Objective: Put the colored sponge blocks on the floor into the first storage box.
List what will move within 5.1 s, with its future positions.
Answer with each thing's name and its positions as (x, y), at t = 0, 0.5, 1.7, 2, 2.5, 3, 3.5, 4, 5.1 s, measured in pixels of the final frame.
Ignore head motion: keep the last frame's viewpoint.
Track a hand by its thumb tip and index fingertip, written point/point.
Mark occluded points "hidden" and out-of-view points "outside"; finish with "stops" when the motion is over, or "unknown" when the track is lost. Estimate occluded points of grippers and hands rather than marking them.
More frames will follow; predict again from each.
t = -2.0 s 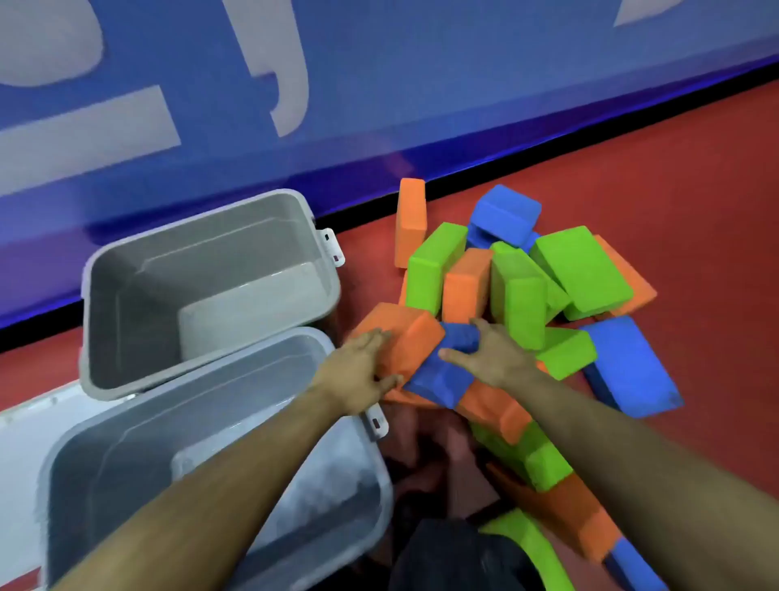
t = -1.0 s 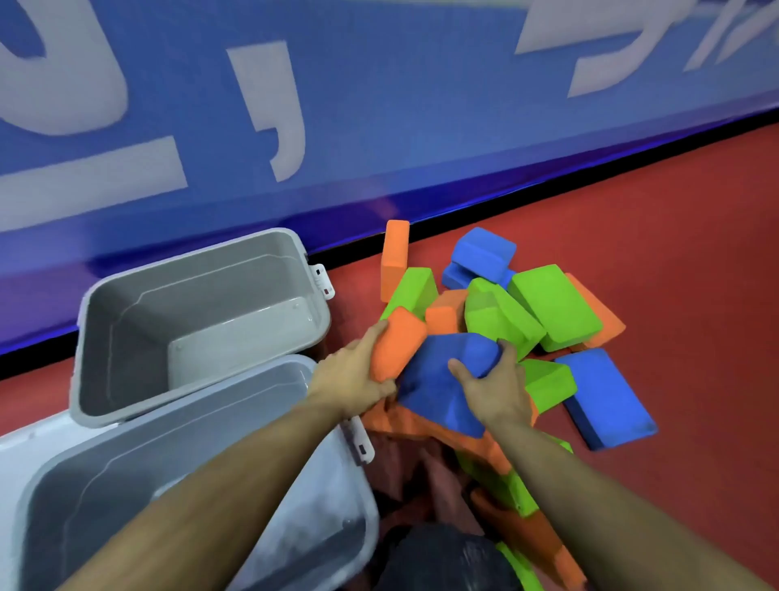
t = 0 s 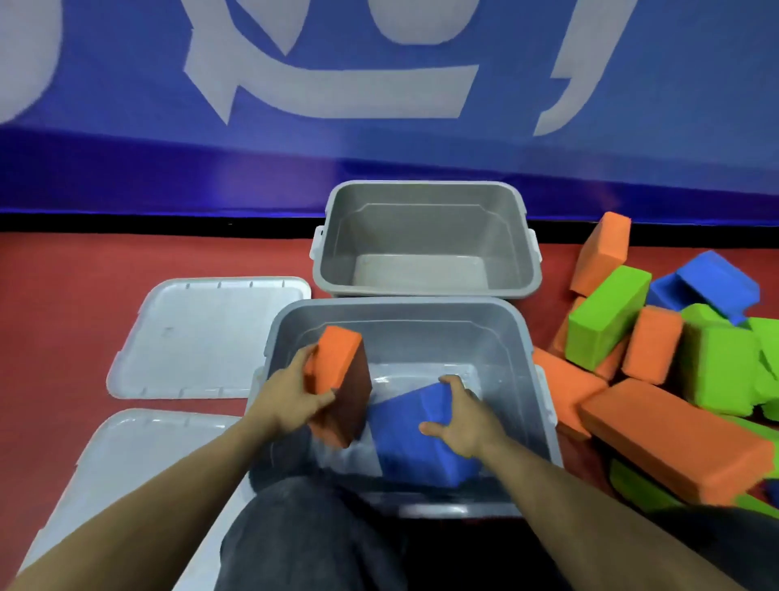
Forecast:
orange sponge block: (341, 384) (320, 428) (314, 392) stops
blue sponge block: (420, 435) (423, 422) (451, 421) stops
orange sponge block: (673, 439) (673, 439) (692, 443) (687, 442) (668, 435) (656, 437) (658, 390) (478, 333) (386, 361)
green sponge block: (657, 490) (657, 490) (657, 490) (657, 490) (657, 490) (688, 509) (745, 510) (668, 383) (445, 363)
left hand: (337, 395)/(316, 345) (355, 382)/(332, 346) (721, 457)/(683, 397) (728, 474)/(689, 409) (701, 473)/(677, 404) (713, 457)/(672, 391) (738, 411)/(674, 337) (524, 350)/(486, 276) (387, 385)/(375, 353)
right hand: (421, 427)/(442, 382) (438, 403)/(455, 372) (735, 451)/outside (733, 439)/(773, 457) (719, 438)/(731, 449) (733, 496)/outside outside (697, 381)/(761, 328) (445, 370)/(453, 335)

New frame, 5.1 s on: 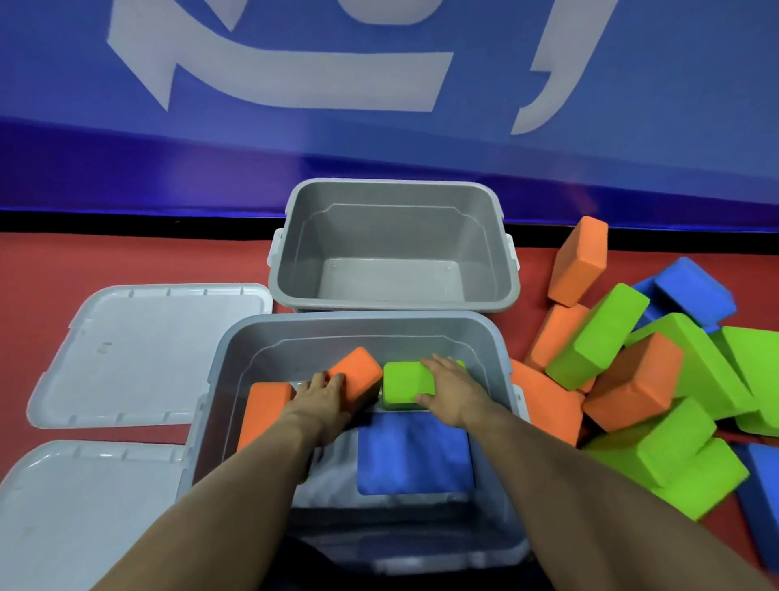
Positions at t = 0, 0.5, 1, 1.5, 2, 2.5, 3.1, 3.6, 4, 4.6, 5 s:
orange sponge block: outside outside outside outside (723, 579) (716, 576) (730, 569) outside outside (309, 468) (306, 462)
green sponge block: outside outside outside outside outside outside outside outside outside (442, 449) (420, 437)
left hand: (351, 413)/(338, 374) (482, 382)/(468, 335) (685, 483)/(654, 421) (737, 566)/(696, 498) outside/(708, 518) (692, 589)/(697, 513) outside/(706, 525) outside outside/(665, 236) (301, 489)/(270, 390) (317, 473)/(272, 415)
right hand: (415, 394)/(425, 353) (540, 384)/(546, 333) (769, 575)/outside outside outside outside outside outside outside (456, 467)/(489, 396) (420, 468)/(458, 409)

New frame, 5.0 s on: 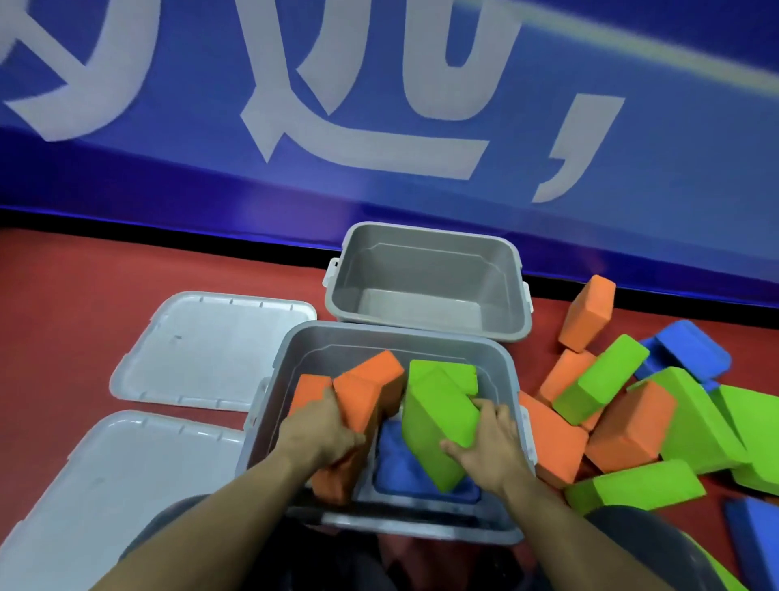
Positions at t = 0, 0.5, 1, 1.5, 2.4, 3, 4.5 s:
orange sponge block: (348, 433) (357, 444) (350, 448) (344, 453) stops
green sponge block: (439, 426) (427, 432) stops
green sponge block: (635, 487) (635, 487) (635, 487) (635, 487) (650, 489) (679, 474) (387, 326)
green sponge block: (718, 567) (718, 567) (718, 567) (718, 567) outside (744, 558) (475, 458)
left hand: (360, 437)/(327, 392) (350, 463)/(329, 420) (415, 409)/(386, 373) (600, 422)/(565, 373) (636, 529)/(613, 478) (698, 489)/(653, 438) (373, 337)/(334, 317)
right hand: (440, 445)/(472, 406) (432, 445)/(461, 415) (442, 438)/(465, 415) (624, 458)/(650, 415) (655, 579)/outside (744, 577)/outside (437, 390)/(467, 401)

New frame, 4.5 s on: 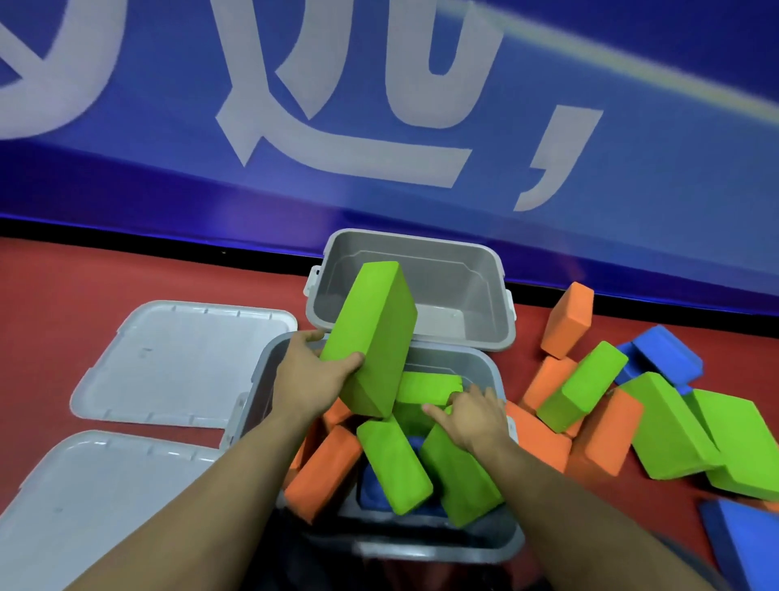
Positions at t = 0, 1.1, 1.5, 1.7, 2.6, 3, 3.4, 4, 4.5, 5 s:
green sponge block: (371, 338) (321, 406) (322, 409) (309, 410) stops
green sponge block: (463, 473) (472, 495) (473, 486) stops
green sponge block: (582, 386) (582, 386) (582, 386) (582, 386) (597, 377) (594, 379) (629, 361) (410, 307) (326, 353) (370, 392)
orange sponge block: (606, 434) (606, 434) (606, 434) (606, 434) (606, 429) (606, 432) (654, 418) (529, 352) (445, 383) (451, 388)
left hand: (358, 353)/(317, 331) (296, 438)/(282, 451) (339, 387)/(313, 375) (426, 402)/(408, 370) (612, 426)/(598, 386) (584, 407)/(588, 379) (618, 381)/(608, 347) (394, 329)/(361, 300) (288, 364)/(290, 360) (351, 394)/(317, 375)
right hand: (424, 404)/(454, 414) (427, 418)/(434, 422) (468, 415)/(475, 389) (524, 421)/(533, 387) (585, 447)/(616, 430) (582, 444)/(620, 433) (639, 435)/(684, 423) (547, 377)/(578, 355) (491, 396)/(485, 392) (465, 407)/(502, 400)

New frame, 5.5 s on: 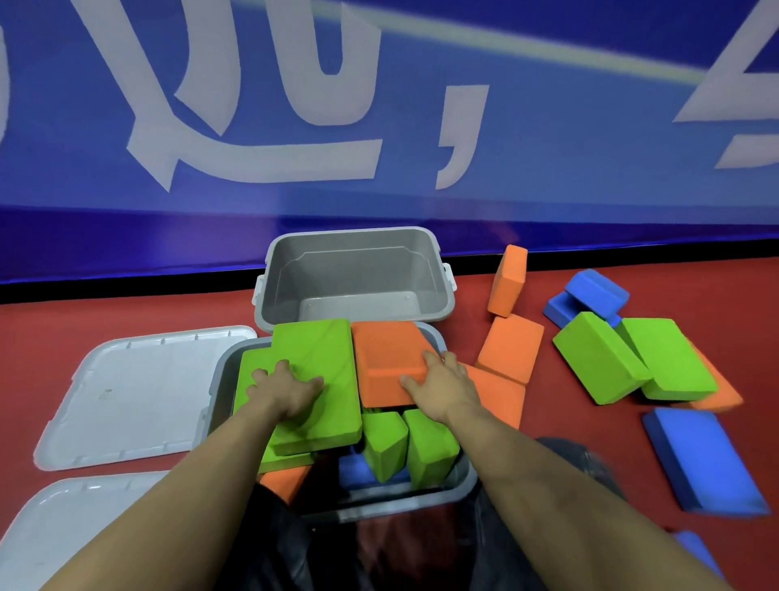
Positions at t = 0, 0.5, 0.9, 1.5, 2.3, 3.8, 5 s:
green sponge block: (315, 383) (293, 365) stops
orange sponge block: (497, 396) (497, 396) (497, 396) (497, 396) (477, 396) (523, 406) (621, 276)
blue sponge block: (696, 551) (696, 551) (696, 551) (696, 551) outside (611, 450) (679, 320)
left hand: (320, 375)/(282, 361) (404, 326)/(389, 314) (536, 331)/(513, 316) (576, 408)/(564, 381) (514, 457)/(525, 417) (512, 393)/(478, 393) (634, 283)/(573, 270)
right hand: (402, 374)/(425, 350) (444, 367)/(460, 338) (643, 396)/(663, 368) (669, 509)/(701, 495) (641, 537)/(697, 541) (625, 414)/(658, 439) (674, 322)/(719, 331)

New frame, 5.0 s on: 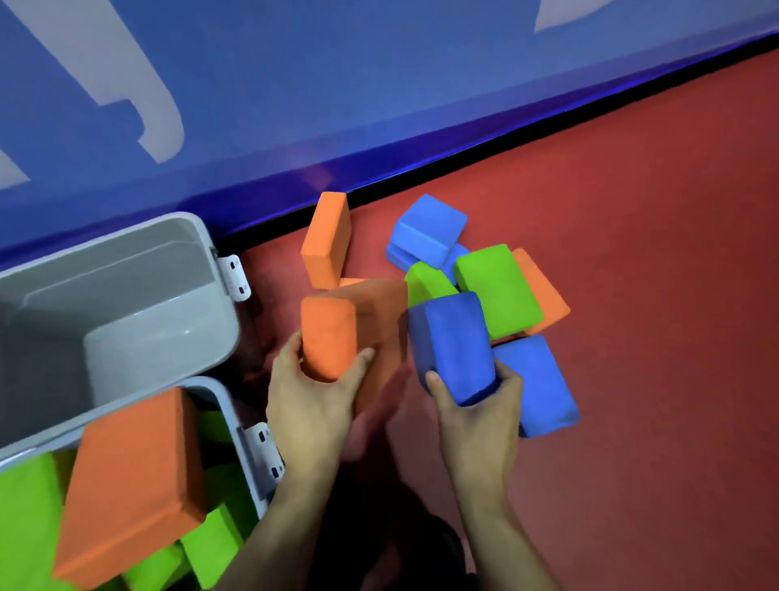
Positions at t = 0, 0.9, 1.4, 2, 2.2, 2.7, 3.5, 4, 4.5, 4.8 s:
orange sponge block: (353, 341) outside (32, 324) (153, 339) (135, 333) (149, 346) stops
blue sponge block: (452, 346) outside (147, 289) (199, 322) (184, 322) (192, 327) stops
orange sponge block: (350, 319) (350, 319) (350, 319) (350, 319) (350, 319) (350, 319) (354, 319) (368, 306) (192, 242) outside
green sponge block: (428, 283) (428, 283) (428, 283) (428, 283) (428, 283) (428, 283) (428, 303) (427, 300) (303, 231) (146, 216)
right hand: (432, 375)/(485, 364) outside (114, 295)/(158, 267) (175, 345)/(207, 317) (170, 316)/(186, 292) (316, 301)/(336, 284) (417, 304)/(450, 287) (410, 290)/(449, 280) (266, 216)/(320, 207) (98, 208)/(139, 160)

